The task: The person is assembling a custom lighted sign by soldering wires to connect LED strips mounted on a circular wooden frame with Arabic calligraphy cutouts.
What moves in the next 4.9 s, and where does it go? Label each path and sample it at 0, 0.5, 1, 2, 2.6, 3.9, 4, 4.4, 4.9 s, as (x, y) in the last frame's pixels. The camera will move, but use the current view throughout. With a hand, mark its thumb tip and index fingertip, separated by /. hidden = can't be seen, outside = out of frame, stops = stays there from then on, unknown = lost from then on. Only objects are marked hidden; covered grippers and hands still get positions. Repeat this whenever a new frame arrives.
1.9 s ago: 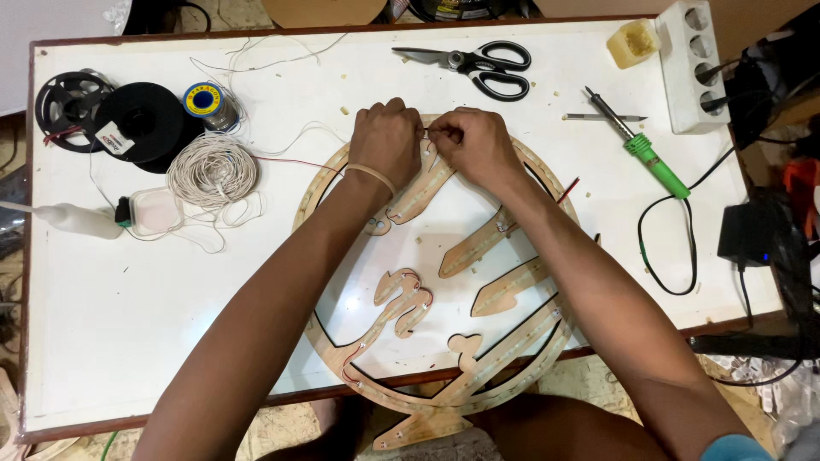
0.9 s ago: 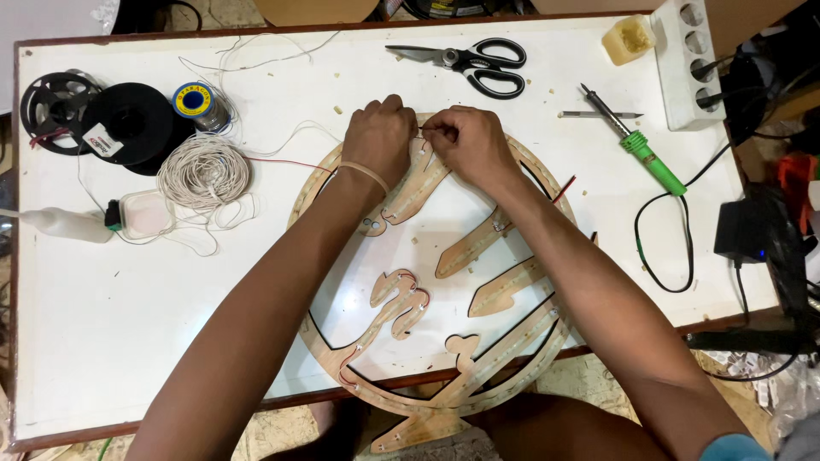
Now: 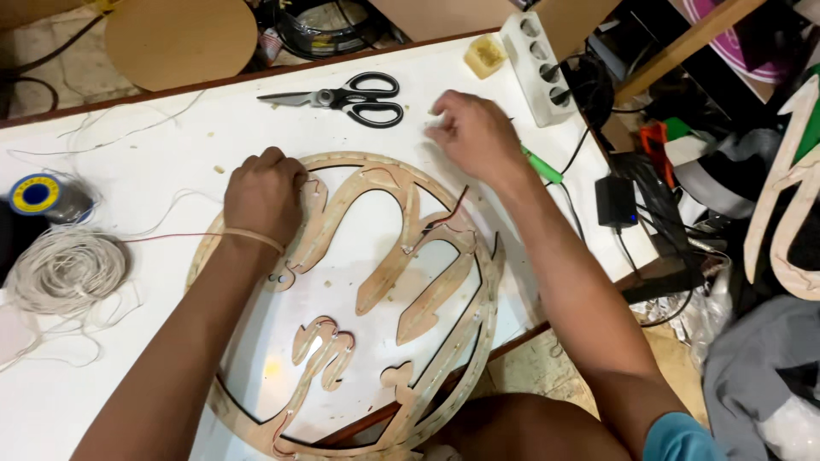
green-handled soldering iron: (528, 156) (509, 137) (469, 77) (391, 145) (390, 161) (387, 159) (391, 151) (378, 125) (374, 125)
right hand: (436, 134)/(435, 119) (527, 162)/(540, 157) (508, 75)/(513, 47) (432, 126)/(421, 132) (417, 142)/(418, 147) (416, 138)/(417, 146) (419, 132)/(421, 138) (400, 94)/(402, 110) (393, 92)/(406, 112)

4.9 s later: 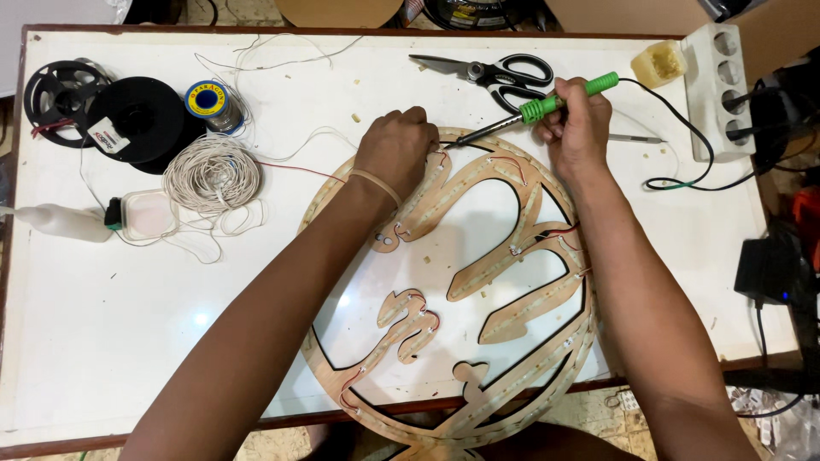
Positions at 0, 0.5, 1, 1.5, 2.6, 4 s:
green-handled soldering iron: (533, 111) (529, 112) (528, 112) (530, 113) (529, 113) (659, 114)
thin red wire: (328, 175) (328, 175) (329, 175) (329, 174) (329, 176) (294, 167)
left hand: (417, 143)/(431, 149) (414, 144)/(432, 149) (415, 144)/(431, 149) (417, 144)/(432, 148) (417, 145)/(434, 149) (392, 139)/(388, 147)
right hand: (557, 81)/(564, 105) (551, 81)/(560, 104) (552, 82)/(564, 106) (552, 82)/(561, 105) (553, 82)/(563, 106) (706, 111)/(683, 129)

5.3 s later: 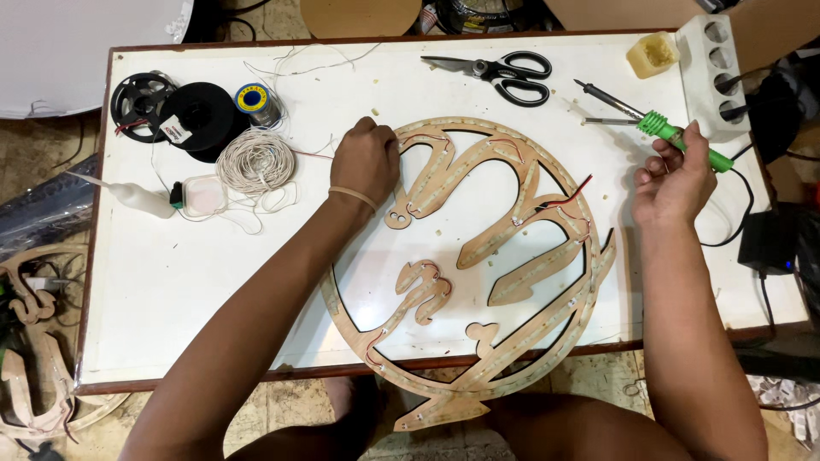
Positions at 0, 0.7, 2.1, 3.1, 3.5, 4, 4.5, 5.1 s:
green-handled soldering iron: (653, 124) (653, 128) (655, 150) (628, 146) stops
right hand: (692, 125)/(680, 138) (691, 128)/(678, 141) (692, 163)/(663, 171) (415, 135)/(414, 134) (403, 139)/(399, 136) (399, 137)/(397, 139) (403, 140)/(409, 142) (403, 141)/(406, 143)

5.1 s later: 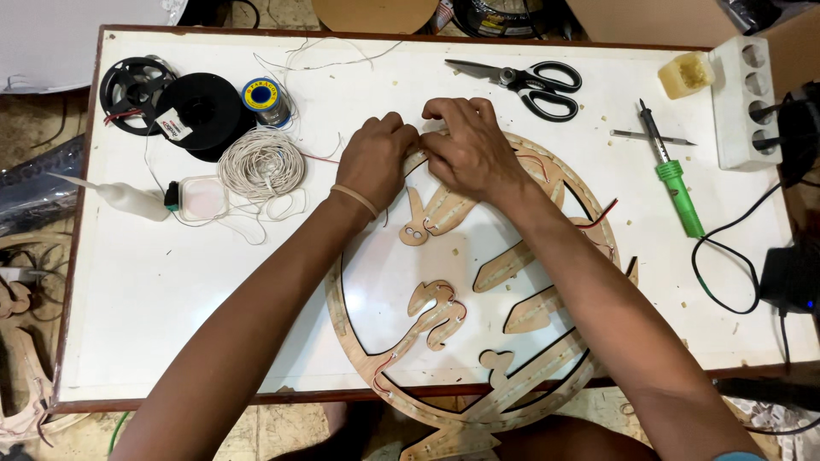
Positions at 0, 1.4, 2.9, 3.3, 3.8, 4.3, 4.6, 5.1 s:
green-handled soldering iron: (669, 172) (669, 172) (669, 172) (669, 172) (680, 171) (685, 109) (617, 119) (593, 117)
right hand: (430, 149)/(432, 151) (429, 137)/(432, 144) (439, 148)/(428, 151) (511, 123)/(518, 106) (672, 181)/(697, 172) (677, 131)/(670, 140) (639, 127)/(661, 89) (633, 103)/(675, 95)

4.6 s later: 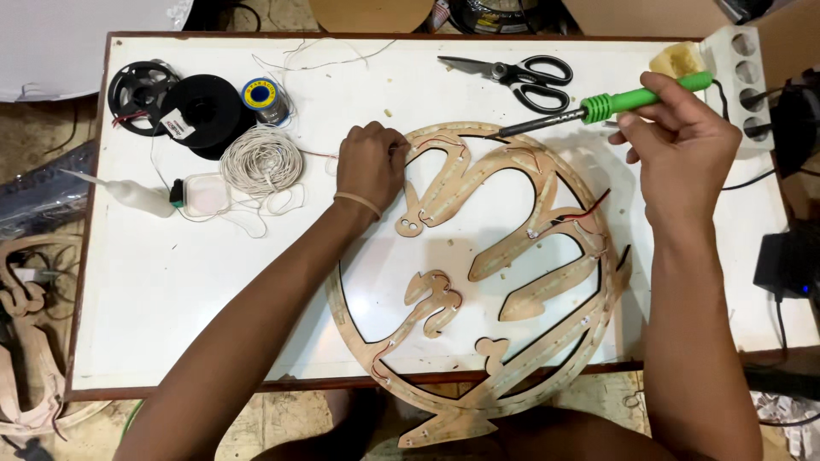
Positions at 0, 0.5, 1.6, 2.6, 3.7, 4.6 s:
green-handled soldering iron: (597, 109) (573, 107) (504, 149) (493, 159) stops
right hand: (621, 117)/(641, 79) (613, 93)/(655, 84) (529, 142)/(530, 148) (515, 151)/(518, 154) stops

